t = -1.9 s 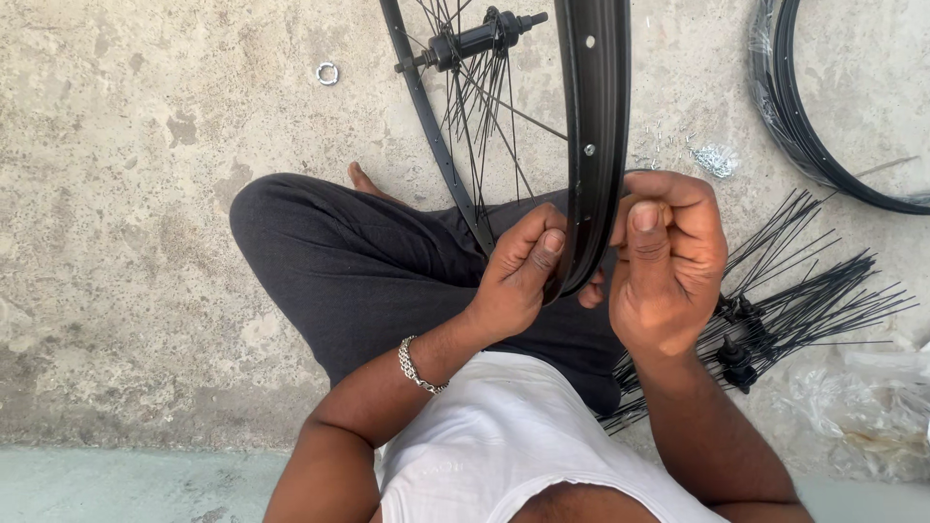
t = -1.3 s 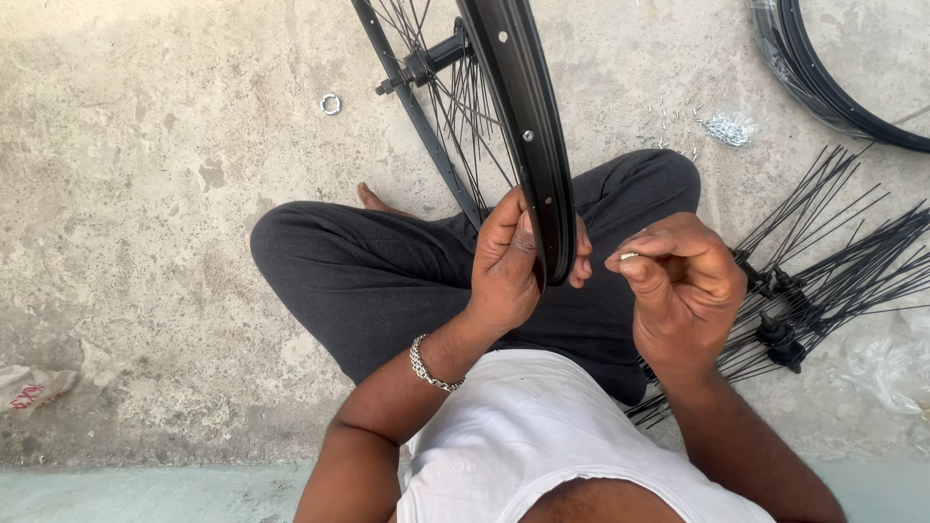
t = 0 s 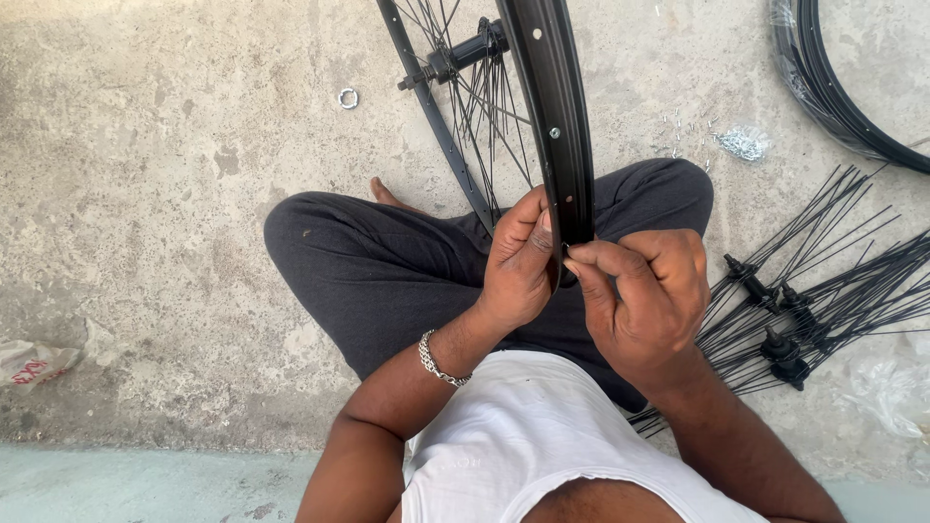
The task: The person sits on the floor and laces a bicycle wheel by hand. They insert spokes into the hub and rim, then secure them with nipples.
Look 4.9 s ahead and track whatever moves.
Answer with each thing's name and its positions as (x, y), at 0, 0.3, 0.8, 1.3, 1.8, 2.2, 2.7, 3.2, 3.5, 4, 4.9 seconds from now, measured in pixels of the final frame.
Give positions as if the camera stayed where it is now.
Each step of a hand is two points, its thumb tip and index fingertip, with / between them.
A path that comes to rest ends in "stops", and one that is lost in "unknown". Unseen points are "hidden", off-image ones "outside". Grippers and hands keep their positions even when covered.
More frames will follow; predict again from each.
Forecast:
black bicycle wheel with hub and spokes: (480, 65) (477, 59) (466, 41) (471, 42) (489, 31) (505, 38) (484, 53) (479, 52) (485, 43) (488, 43) (494, 46)
small silver spoke nipple: (565, 259) (566, 256) (564, 250) (559, 232) (574, 221) (587, 223) (595, 232) (590, 223) (587, 217) (596, 217) hidden
left hand: (549, 213)/(575, 223) (553, 214)/(576, 226) (546, 222)/(578, 220) (529, 212)/(567, 206) (542, 207)/(577, 205) (572, 188)/(596, 221) (586, 195)/(616, 215) (575, 187)/(611, 204) (573, 187)/(611, 196) (580, 194)/(614, 200) (630, 155)/(676, 141)
right hand: (562, 258)/(581, 245) (568, 259)/(583, 249) (569, 262)/(585, 242) (571, 266)/(588, 207) (580, 261)/(596, 191) (583, 260)/(603, 193) (585, 266)/(611, 194) (587, 251)/(616, 180) (576, 255)/(602, 182) (584, 256)/(609, 181) (610, 264)/(583, 267)

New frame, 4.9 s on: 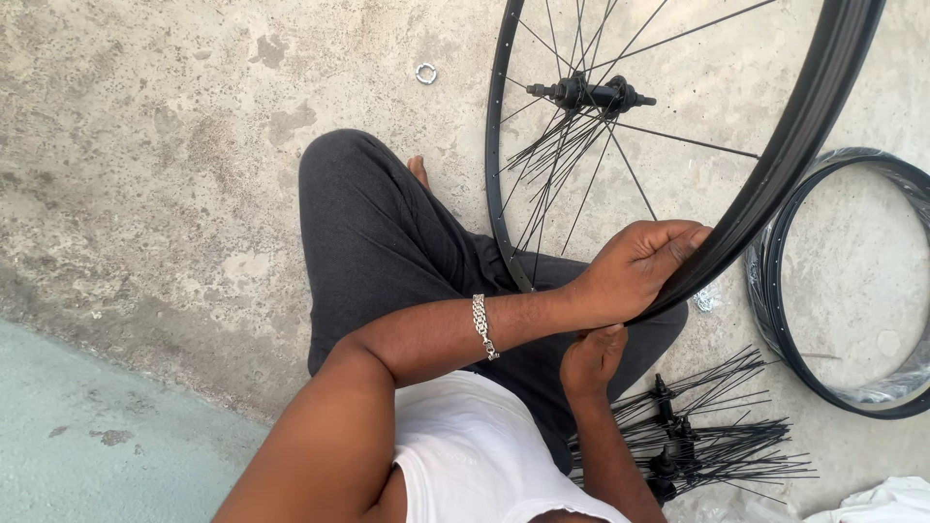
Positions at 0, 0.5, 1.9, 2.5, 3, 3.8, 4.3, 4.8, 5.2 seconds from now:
black bicycle wheel with hub and spokes: (625, 99) (646, 102) (576, 84) (558, 80) (536, 89) (556, 100) (571, 103) (557, 89) (568, 87)
small silver spoke nipple: hidden hidden (510, 245) (492, 262) (491, 274) (513, 270) (527, 267) (507, 259) (513, 256)
left hand: (703, 237)/(731, 245) (586, 175)/(567, 159) (547, 154)/(541, 155) (545, 154)/(542, 166) (532, 156)/(527, 167) (491, 166)/(504, 166) (502, 179)/(512, 175) (517, 172)/(509, 179) (525, 168)/(523, 166)
right hand: (620, 320)/(584, 315) (635, 313)/(588, 299) (635, 300)/(563, 271) (556, 163)/(609, 133) (557, 125)/(582, 125) (591, 198)/(612, 168) (577, 214)/(588, 209) (585, 230)/(593, 221) (590, 219)/(586, 198)

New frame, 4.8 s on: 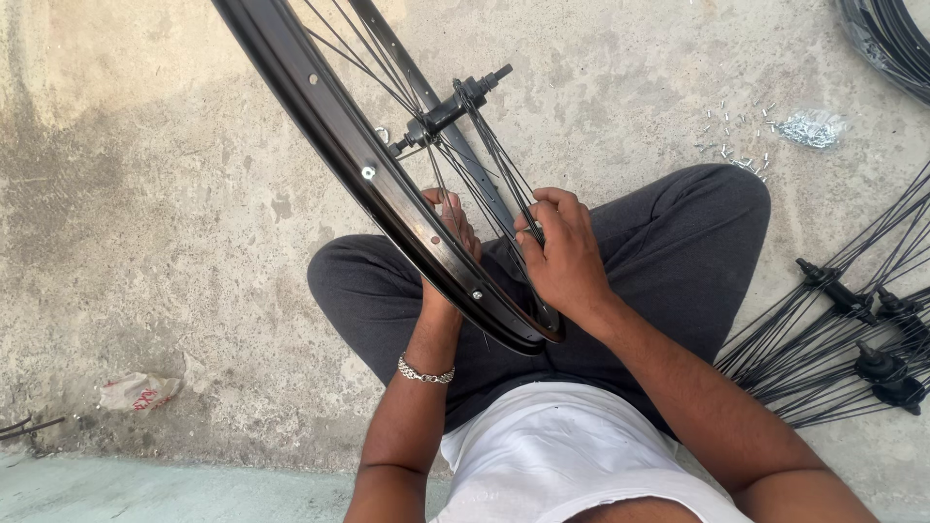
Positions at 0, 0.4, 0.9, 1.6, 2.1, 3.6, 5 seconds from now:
black bicycle wheel with hub and spokes: (418, 125) (420, 121) (424, 121) (426, 116) (425, 123) (483, 90) (456, 70)
small silver spoke nipple: (477, 295) (474, 293) (480, 292) (486, 294) (490, 293) (688, 218) hidden
left hand: (450, 205)/(456, 208) (443, 206)/(448, 200) (451, 202)/(459, 204) (449, 211)/(459, 205) (449, 221)/(460, 206) (486, 185)/(489, 197) (482, 176)/(484, 182)
right hand: (519, 235)/(522, 221) (515, 223)/(510, 198) (511, 226)/(502, 199) (517, 172)/(503, 142) (538, 15)/(461, 78) (527, 82)/(504, 62) (569, 90)/(538, 81)

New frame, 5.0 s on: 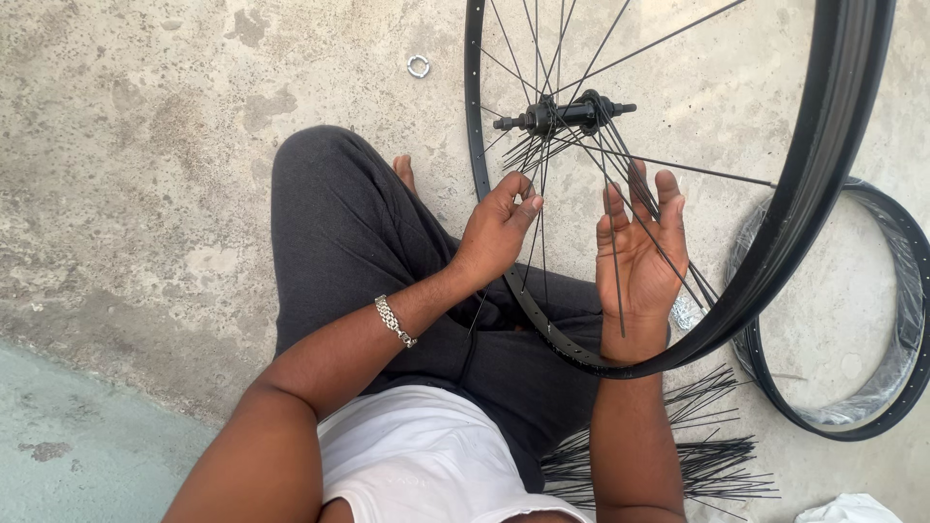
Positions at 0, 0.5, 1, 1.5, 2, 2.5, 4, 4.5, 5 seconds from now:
black bicycle wheel with hub and spokes: (610, 116) (586, 115) (601, 111) (611, 112) (606, 103) (602, 105) (606, 111) (603, 143) (541, 138)
small silver spoke nipple: hidden hidden hidden hidden hidden hidden (707, 317) (681, 313) (573, 303)
left hand: (540, 197)/(531, 201) (555, 219)/(553, 209) (543, 216)/(539, 200) (538, 216)/(534, 212) (542, 213)/(541, 213) (558, 224)/(565, 227) (539, 245)/(550, 244) (511, 249)/(532, 244) (502, 249)/(521, 244)
right hand: (684, 201)/(661, 177) (610, 215)/(601, 183) (625, 231)/(626, 204) (603, 246)/(610, 226) (609, 273)/(591, 232) (616, 231)/(597, 200) outside (628, 72)/(648, 35) (525, 182)/(525, 167)

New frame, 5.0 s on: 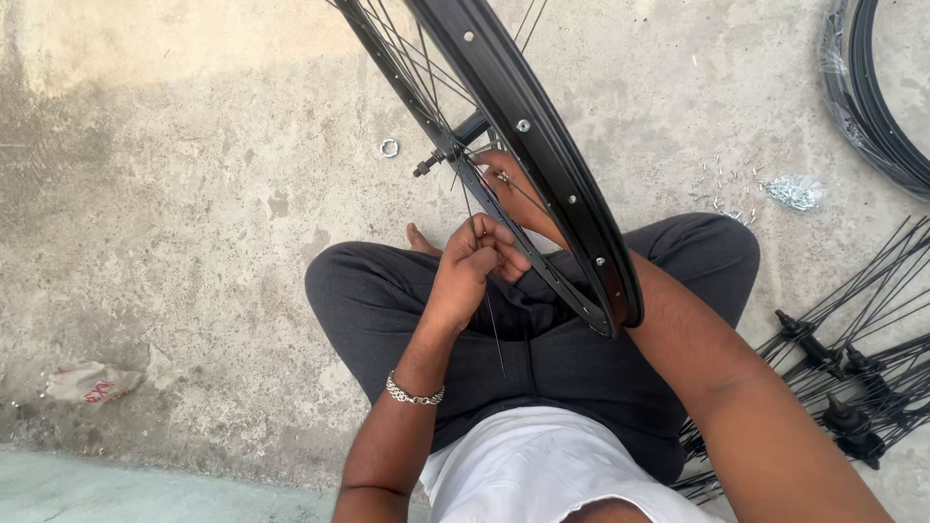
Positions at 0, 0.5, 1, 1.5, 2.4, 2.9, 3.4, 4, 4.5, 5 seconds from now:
black bicycle wheel with hub and spokes: (477, 131) (473, 132) (471, 122) (453, 122) (469, 126) (464, 127) (490, 138) (448, 148) (455, 151) (448, 156)
small silver spoke nipple: (599, 261) (582, 268) (615, 244) (621, 221) (641, 201) (543, 209) (372, 253) (468, 238) (512, 218) (524, 210)
left hand: (494, 251)/(508, 238) (493, 245)/(507, 232) (523, 218)/(537, 230) (519, 196)/(530, 233) (553, 253)/(565, 248) (534, 284)/(546, 283) (457, 314)/(457, 319) (487, 313)/(516, 304) (515, 315)/(534, 326) (516, 313)/(537, 327)
right hand: (493, 174)/(488, 159) (526, 186)/(530, 182) (537, 232)/(535, 207) (662, 357)/(581, 287) (586, 309)/(593, 286) (534, 311)/(557, 267) (711, 229)/(713, 217) (705, 229)/(714, 233) (697, 225)/(717, 233) (751, 242)/(752, 245)

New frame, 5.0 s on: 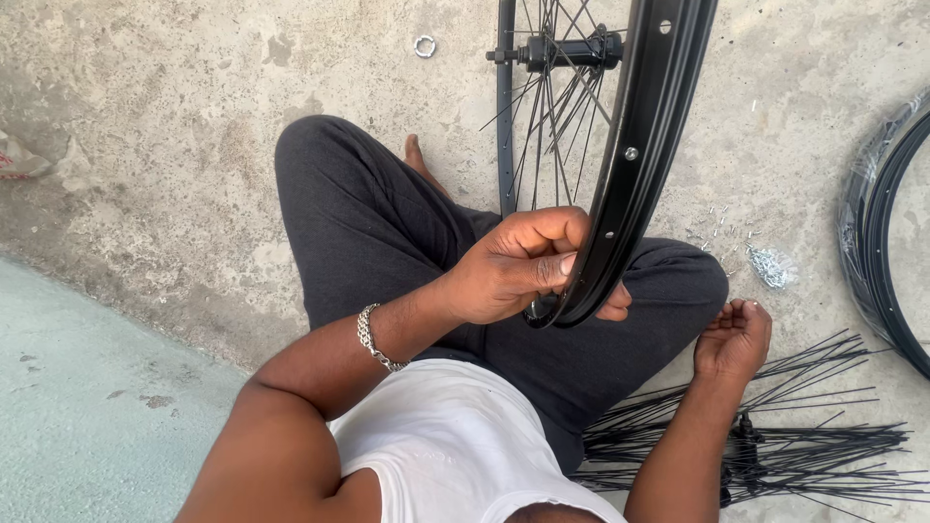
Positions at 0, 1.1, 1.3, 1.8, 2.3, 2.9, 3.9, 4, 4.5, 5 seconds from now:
black bicycle wheel with hub and spokes: (584, 64) (597, 67) (594, 76) (594, 78) (592, 83) (590, 79) (577, 69) (580, 71) (584, 74) (588, 71)
small silver spoke nipple: (631, 153) (650, 161) (672, 161) (690, 162) (702, 169) (709, 166) (685, 172) (688, 174) (690, 177) (701, 174)
small silver spoke nipple: hidden (616, 343) (644, 330) (689, 325) (640, 313) (624, 297) (615, 298) (616, 301) hidden hidden
left hand: (573, 255)/(585, 278) (594, 261)/(598, 272) (598, 262)/(608, 275) (612, 262)/(628, 274) (617, 265)/(625, 279) (618, 266)/(625, 280) (623, 265)/(628, 289) (627, 265)/(630, 291) (624, 265)/(640, 290) (625, 269)/(633, 288)
right hand: (752, 304)/(751, 307) (626, 338)/(615, 328) (649, 331)/(643, 321) (705, 335)/(689, 320) (639, 325)/(648, 315) (625, 301)/(645, 291) (612, 307)/(629, 294) (614, 305)/(629, 293) (622, 301)/(636, 296) (629, 302)/(638, 298)

